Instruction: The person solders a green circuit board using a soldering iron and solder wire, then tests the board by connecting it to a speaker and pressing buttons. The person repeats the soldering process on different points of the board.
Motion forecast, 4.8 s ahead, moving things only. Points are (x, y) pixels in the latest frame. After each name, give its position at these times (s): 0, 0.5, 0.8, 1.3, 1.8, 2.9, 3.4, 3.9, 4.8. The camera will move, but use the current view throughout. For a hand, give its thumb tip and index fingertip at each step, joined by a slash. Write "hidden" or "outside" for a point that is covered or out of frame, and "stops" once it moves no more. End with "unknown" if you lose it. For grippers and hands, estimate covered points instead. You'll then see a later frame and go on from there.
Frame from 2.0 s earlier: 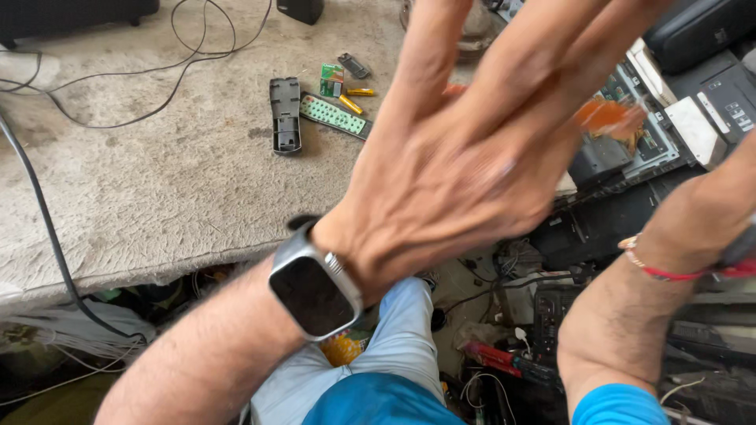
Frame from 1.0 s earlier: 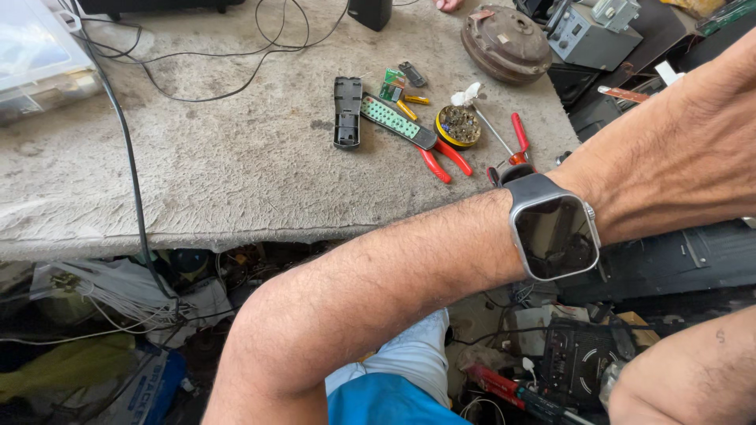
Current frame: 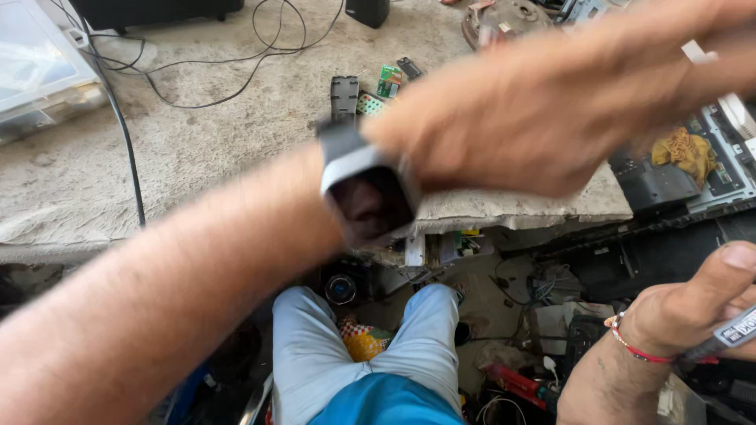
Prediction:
green circuit board: (574, 247) (520, 291) (495, 312) (580, 188) (428, 296) (448, 246) (423, 263) (416, 248) (295, 162)
grey-handled soldering iron: (738, 328) (737, 326) (730, 307) (685, 276) (641, 261) (619, 260) (514, 257) (503, 204) (452, 193)
right hand: (734, 258)/(714, 264) (707, 268)/(745, 262) (700, 270)/(731, 267) (627, 267)/(702, 266) (582, 263)/(639, 261) (558, 268)/(616, 261) (453, 276)/(515, 260) (433, 250)/(502, 213) (437, 232)/(456, 196)

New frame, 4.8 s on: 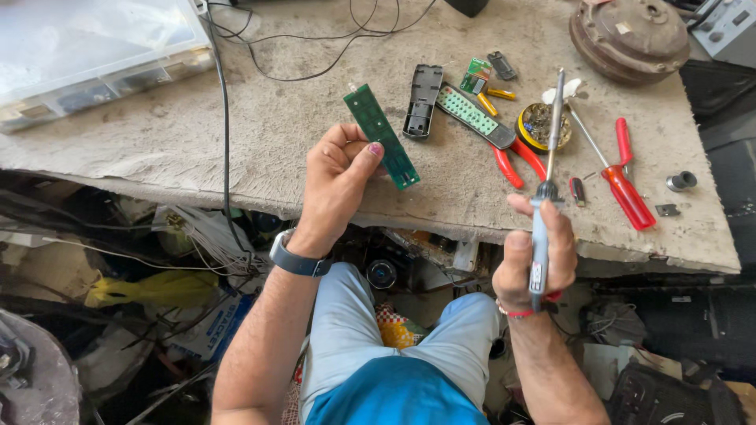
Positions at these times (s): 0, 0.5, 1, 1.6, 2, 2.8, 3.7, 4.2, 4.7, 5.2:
green circuit board: (382, 136) outside outside (400, 107) (396, 117) (397, 123) (394, 116) (385, 114) stops
grey-handled soldering iron: (546, 198) (566, 165) (569, 163) (562, 166) (565, 165) (561, 168) (544, 248) (491, 250) (475, 239) (468, 236)
left hand: (376, 144)/(376, 136) (347, 4)/(347, 2) outside (393, 103)/(394, 99) (389, 124)/(389, 118) (389, 129)/(390, 122) (399, 135)/(385, 116) (388, 128)/(377, 111) stops
right hand: (519, 236)/(550, 203) (520, 190)/(561, 163) (515, 190)/(562, 165) (512, 190)/(558, 165) (513, 192)/(560, 166) (513, 192)/(558, 167) (537, 277)/(565, 245) (494, 273)/(517, 250) (479, 257)/(499, 239) (470, 253)/(491, 235)

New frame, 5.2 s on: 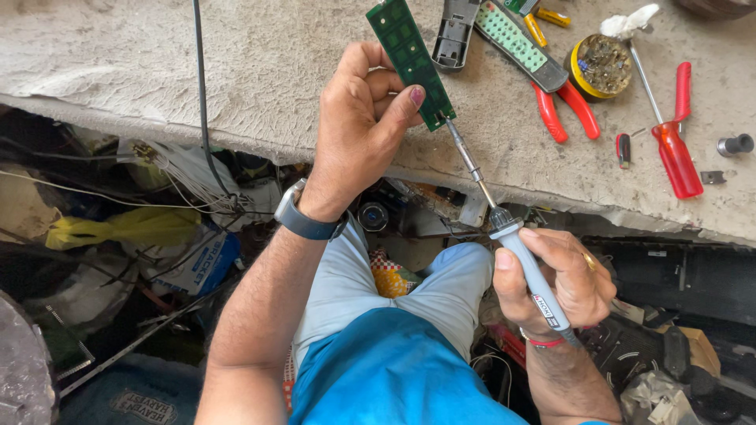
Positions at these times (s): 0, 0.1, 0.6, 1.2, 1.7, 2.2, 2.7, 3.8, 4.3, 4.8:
right hand: (506, 249)/(533, 230) (506, 246)/(533, 227) (509, 246)/(537, 227) (511, 247)/(537, 226) (518, 248)/(544, 226) stops

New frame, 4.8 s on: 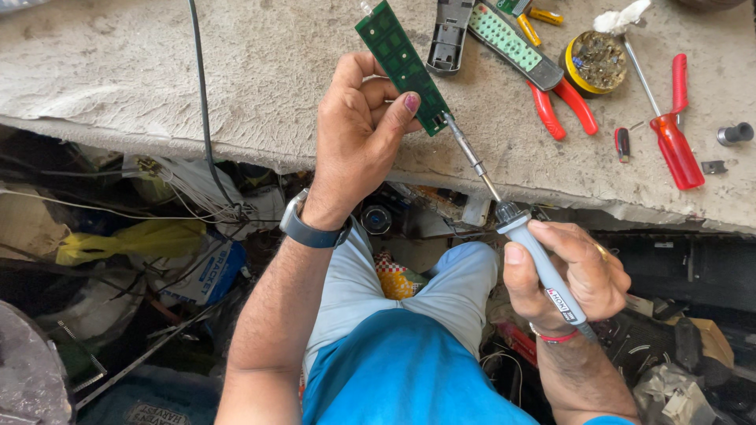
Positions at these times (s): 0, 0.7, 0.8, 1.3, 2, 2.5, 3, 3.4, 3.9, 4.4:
green circuit board: (403, 68) (402, 70) (398, 71) (401, 74) (460, 63) (429, 113) (424, 99) (410, 104) (432, 91) (437, 58)
grey-handled soldering iron: (512, 220) (572, 235) (558, 242) (558, 232) (563, 180) (583, 189) (570, 196) (563, 198) (566, 202) (578, 189)
left hand: (413, 96)/(398, 68) (406, 95)/(388, 50) (404, 94)/(385, 49) (409, 97)/(390, 63) (434, 106)/(427, 90) (426, 129)/(435, 116) (432, 123)/(438, 110) (425, 120)/(436, 109) (430, 118)/(434, 102) (424, 108)/(410, 107)
right hand: (516, 244)/(543, 222) (580, 266)/(610, 240) (569, 273)/(598, 248) (576, 261)/(591, 237) (587, 194)/(590, 176) (605, 205)/(611, 179) (592, 210)/(599, 182) (584, 212)/(590, 189) (588, 218)/(591, 192) (600, 207)/(604, 184)

